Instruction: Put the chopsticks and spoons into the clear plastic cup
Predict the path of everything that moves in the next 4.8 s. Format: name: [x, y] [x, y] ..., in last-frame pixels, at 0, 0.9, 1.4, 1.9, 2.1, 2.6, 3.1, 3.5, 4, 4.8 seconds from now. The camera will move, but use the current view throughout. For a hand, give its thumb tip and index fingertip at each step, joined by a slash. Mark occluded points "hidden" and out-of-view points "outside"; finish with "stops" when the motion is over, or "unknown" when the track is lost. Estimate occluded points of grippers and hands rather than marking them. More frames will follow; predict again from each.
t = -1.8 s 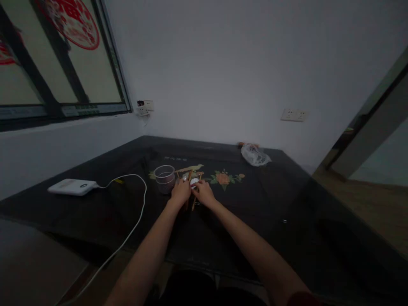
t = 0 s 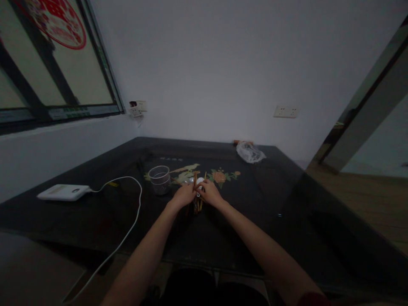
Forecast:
clear plastic cup: [160, 179] [160, 179] [160, 179] [160, 179] [160, 179] [160, 179] [160, 179] [160, 179] [159, 179] [203, 184]
white soup spoon: [200, 182] [256, 194] stops
wooden chopsticks: [196, 192] [262, 208] [265, 211] [262, 215] [262, 216] [258, 216] stops
wooden chopsticks: [198, 197] [259, 217] [260, 218] [258, 216] stops
left hand: [195, 190]/[195, 189] [253, 208]/[251, 202] [249, 209]/[247, 209] [245, 209]/[246, 209] [245, 208]/[245, 207] [248, 214]/[252, 207] [226, 186]/[232, 183] [138, 170]/[137, 164] [144, 180]/[150, 177] [191, 181]/[196, 180]
right hand: [197, 190]/[196, 188] [253, 201]/[250, 197] [252, 202]/[250, 196] [257, 199]/[256, 196] [258, 199]/[258, 195] [257, 201]/[256, 195] [257, 193]/[257, 188] [221, 194]/[219, 186] [167, 195]/[171, 179] [212, 195]/[206, 186]

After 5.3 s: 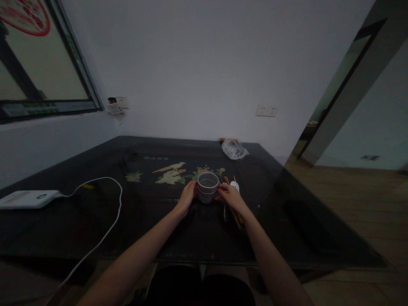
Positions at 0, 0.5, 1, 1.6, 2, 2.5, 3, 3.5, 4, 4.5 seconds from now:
wooden chopsticks: [236, 216] [236, 216] [236, 216] [236, 216] [236, 216] [236, 216] [236, 216] [235, 208] [233, 202] [235, 203]
left hand: [196, 181]/[201, 184] [194, 179]/[198, 183] [194, 179]/[198, 182] [195, 179]/[198, 182] [192, 178]/[195, 181] [181, 169]/[183, 167] [227, 230]/[236, 228] [227, 228]/[233, 225] stops
right hand: [218, 191]/[213, 189] [218, 191]/[214, 188] [217, 191]/[214, 188] [217, 192]/[214, 189] [219, 190]/[215, 187] [228, 184]/[226, 182] [230, 186]/[230, 186] [224, 195]/[230, 196] [228, 188]/[232, 192] [231, 193]/[235, 195]

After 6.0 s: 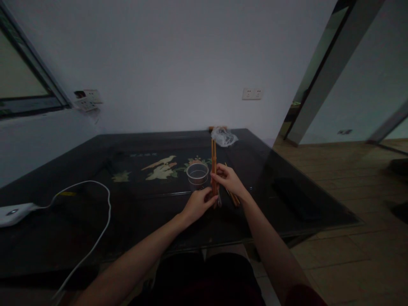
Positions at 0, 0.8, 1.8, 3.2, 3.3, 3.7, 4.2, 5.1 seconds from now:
wooden chopsticks: [214, 173] [209, 173] [219, 139] [194, 155] [195, 155] [195, 155] [194, 156] [199, 154]
right hand: [210, 175]/[213, 176] [207, 181]/[208, 181] [220, 141]/[220, 139] [196, 158]/[199, 160] [196, 157]/[199, 160] [195, 156]/[200, 160] [196, 154]/[200, 156] [231, 169]/[230, 174]

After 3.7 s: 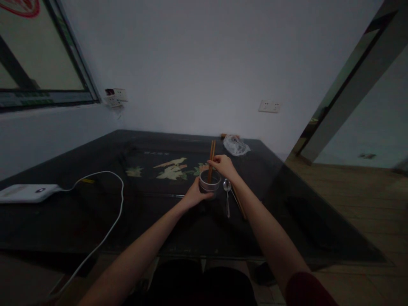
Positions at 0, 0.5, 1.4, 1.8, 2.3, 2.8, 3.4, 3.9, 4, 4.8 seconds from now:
white soup spoon: [238, 186] [238, 186] [238, 186] [238, 186] [238, 186] [240, 187] [241, 187] [244, 191] [245, 191] [251, 185]
wooden chopsticks: [241, 202] [241, 202] [241, 202] [241, 202] [240, 203] [237, 203] [233, 195] [242, 187] [242, 185] [223, 173]
left hand: [213, 195]/[207, 176] [214, 195]/[207, 176] [211, 194]/[217, 193] [244, 195]/[243, 194] [240, 190]/[233, 188] [238, 192]/[233, 189] [239, 190]/[233, 186] [244, 184]/[243, 186] [244, 182]/[243, 185] [228, 179]/[225, 180]
right hand: [209, 162]/[212, 167] [210, 160]/[213, 163] [242, 179]/[241, 184] [242, 188]/[243, 190] [242, 190]/[243, 192] [242, 193]/[243, 193] [241, 193]/[243, 192] [243, 187]/[243, 189] [245, 183]/[244, 186] [226, 193]/[226, 189]

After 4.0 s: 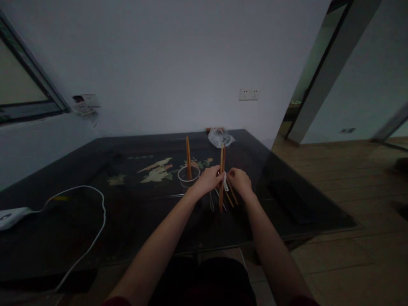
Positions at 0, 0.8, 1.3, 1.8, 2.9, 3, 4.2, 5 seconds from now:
white soup spoon: [225, 183] [214, 179] stops
wooden chopsticks: [222, 177] [197, 169] [201, 171] [196, 161] [181, 156] [183, 156] [186, 159] [187, 159]
left hand: [224, 174]/[224, 177] [204, 173]/[202, 175] [204, 174]/[201, 173] [200, 172]/[198, 174] [186, 161]/[184, 161] [186, 162]/[185, 161] [186, 162]/[186, 162] [179, 157]/[182, 156]
right hand: [227, 175]/[228, 177] [203, 188]/[204, 183] [203, 187]/[204, 186] [205, 182]/[206, 184] [196, 191]/[198, 176] stops

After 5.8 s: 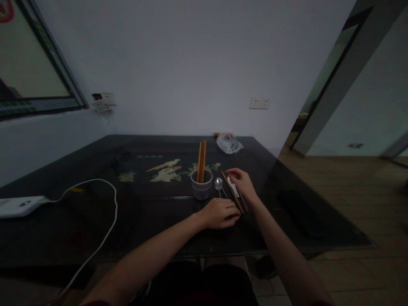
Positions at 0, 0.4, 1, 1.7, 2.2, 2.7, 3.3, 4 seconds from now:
wooden chopsticks: [237, 194] [236, 194] [237, 196] [236, 192] [244, 182] [243, 186] [242, 190] [244, 187]
right hand: [230, 176]/[226, 173] [226, 172]/[223, 170] [224, 174]/[225, 174] [224, 173]/[225, 173] [239, 166]/[239, 167] unknown

